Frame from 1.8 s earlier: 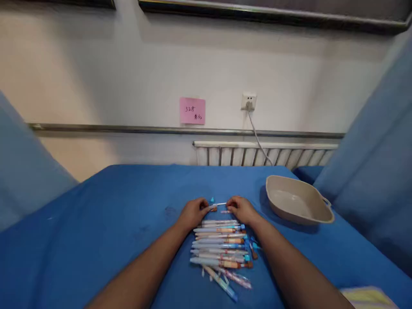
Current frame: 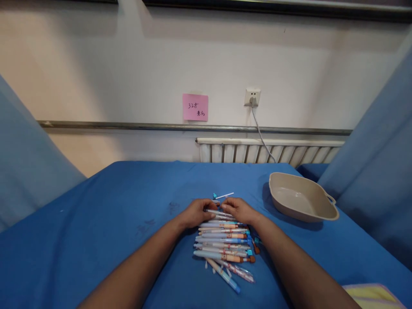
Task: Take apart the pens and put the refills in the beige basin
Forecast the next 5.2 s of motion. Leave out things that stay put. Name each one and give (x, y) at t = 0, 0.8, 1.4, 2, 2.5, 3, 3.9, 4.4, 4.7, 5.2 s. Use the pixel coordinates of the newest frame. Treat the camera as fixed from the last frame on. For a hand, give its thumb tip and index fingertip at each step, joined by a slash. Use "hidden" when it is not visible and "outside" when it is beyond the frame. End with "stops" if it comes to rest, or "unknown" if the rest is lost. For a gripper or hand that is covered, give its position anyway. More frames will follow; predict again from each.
pale patterned pen: (220, 213) (217, 206) (213, 202) (211, 208) (218, 205) hidden hidden hidden hidden hidden
pale patterned pen: hidden hidden (223, 217) (223, 217) (223, 217) (220, 216) (220, 206) (214, 205) (218, 209) (211, 206)
left hand: (215, 217)/(216, 213) (214, 202)/(215, 199) (205, 200)/(206, 202) (204, 209)/(205, 206) (212, 208)/(211, 208) (213, 209)/(210, 208) (214, 203)/(215, 209) (209, 207)/(208, 209) (213, 212)/(214, 212) (204, 207)/(203, 209)
right hand: (222, 208)/(220, 211) (222, 206)/(223, 207) (231, 202)/(231, 203) (227, 208)/(228, 209) (233, 210)/(231, 206) (225, 214)/(225, 210) (225, 209)/(224, 209) (235, 205)/(233, 204) (226, 211)/(226, 210) (229, 208)/(228, 207)

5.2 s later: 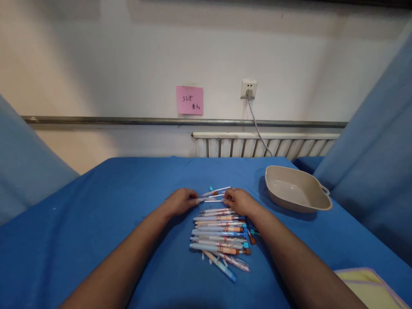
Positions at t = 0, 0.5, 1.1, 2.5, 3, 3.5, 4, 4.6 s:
pale patterned pen: (207, 201) (215, 196) hidden hidden hidden hidden hidden hidden
pale patterned pen: (218, 210) (218, 210) (215, 208) (213, 203) (212, 197) (219, 199) (217, 199) hidden
left hand: (200, 202)/(199, 203) (205, 200)/(205, 200) (211, 214)/(210, 211) (212, 207)/(214, 195) (202, 197)/(205, 196) (216, 201)/(217, 204) (212, 202)/(212, 202) (207, 208)/(209, 207)
right hand: (224, 202)/(224, 201) (228, 199)/(227, 197) (222, 211)/(222, 210) (219, 205)/(221, 206) (233, 199)/(233, 199) (234, 201)/(232, 201) (229, 202)/(227, 200) (221, 208)/(219, 205)

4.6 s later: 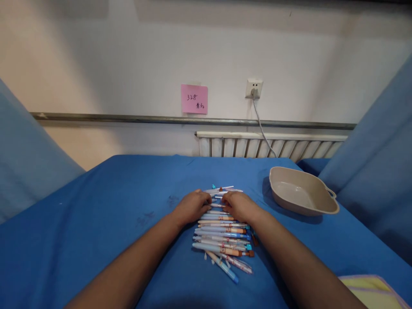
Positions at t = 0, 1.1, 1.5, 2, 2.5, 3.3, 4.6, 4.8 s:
pale blue patterned pen: hidden hidden hidden (222, 213) (222, 213) (218, 208) (216, 206) (215, 204)
left hand: (210, 208)/(211, 207) (206, 197)/(207, 200) (213, 203)/(212, 203) (208, 197)/(207, 197) (209, 199)/(209, 198) (213, 207)/(212, 199) (208, 203)/(212, 199) (204, 201)/(207, 199)
right hand: (224, 208)/(222, 205) (227, 202)/(226, 202) (225, 202)/(225, 202) (224, 204)/(224, 204) (230, 202)/(229, 199) (221, 210)/(220, 211) (225, 209)/(227, 209) (233, 207)/(234, 206)

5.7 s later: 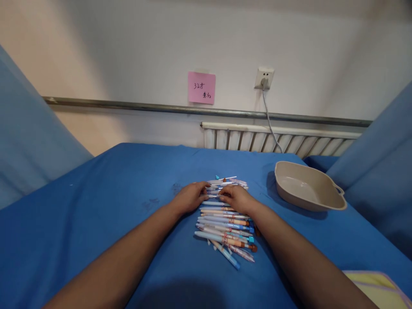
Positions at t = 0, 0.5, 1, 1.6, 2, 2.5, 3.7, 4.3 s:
left hand: (208, 198)/(211, 189) (205, 193)/(205, 190) (211, 196)/(208, 196) (213, 197)/(213, 194) (214, 199)/(217, 189) (213, 196)/(216, 194) (212, 198)/(215, 194) (215, 199)/(215, 198)
right hand: (221, 199)/(218, 197) (226, 197)/(223, 194) (228, 203)/(228, 200) (228, 200)/(225, 199) (227, 201)/(226, 199) (227, 201)/(227, 197) (233, 203)/(232, 199) (226, 201)/(224, 199)

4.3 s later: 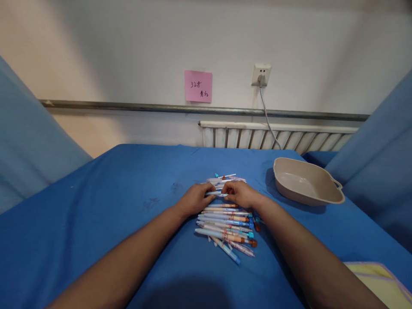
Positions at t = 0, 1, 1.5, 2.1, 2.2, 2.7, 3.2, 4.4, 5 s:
pale pen with turquoise top: (221, 206) (221, 206) (221, 206) (219, 198) (218, 199) (218, 195) (219, 194) (212, 191) (217, 189)
left hand: (215, 197)/(215, 195) (214, 194)/(215, 192) (214, 197)/(214, 195) (215, 198)/(215, 197) (215, 203)/(215, 199) (214, 197)/(216, 188) (213, 193)/(216, 191) (199, 192)/(201, 189) (210, 192)/(212, 185)
right hand: (226, 199)/(223, 196) (240, 192)/(236, 190) (246, 200)/(239, 194) (225, 199)/(222, 196) (225, 200)/(222, 198) (225, 197)/(222, 197) (226, 197)/(223, 197) (226, 193)/(225, 193) (228, 199)/(227, 194)

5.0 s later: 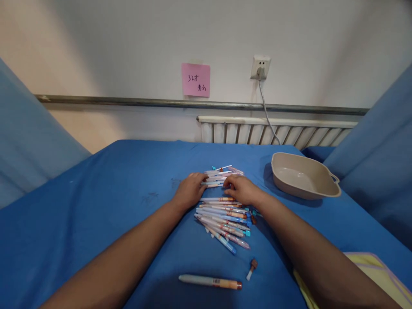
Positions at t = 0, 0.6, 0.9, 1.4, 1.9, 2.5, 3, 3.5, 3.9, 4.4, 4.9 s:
pale patterned pen: (218, 199) (217, 191) (216, 191) (213, 188) (213, 191) (214, 192) (218, 184) hidden hidden hidden hidden
pale pink patterned pen: hidden hidden (222, 202) (222, 202) (222, 202) (222, 202) (222, 202) (220, 193) (216, 194) stops
left hand: (207, 186)/(209, 180) (212, 191)/(212, 197) (210, 189)/(213, 188) (204, 187)/(207, 186) (206, 194)/(208, 188) (205, 194)/(206, 193) (210, 184)/(208, 184) (212, 199)/(213, 193) (212, 190)/(214, 190) (213, 197)/(216, 184) (210, 190)/(213, 189)

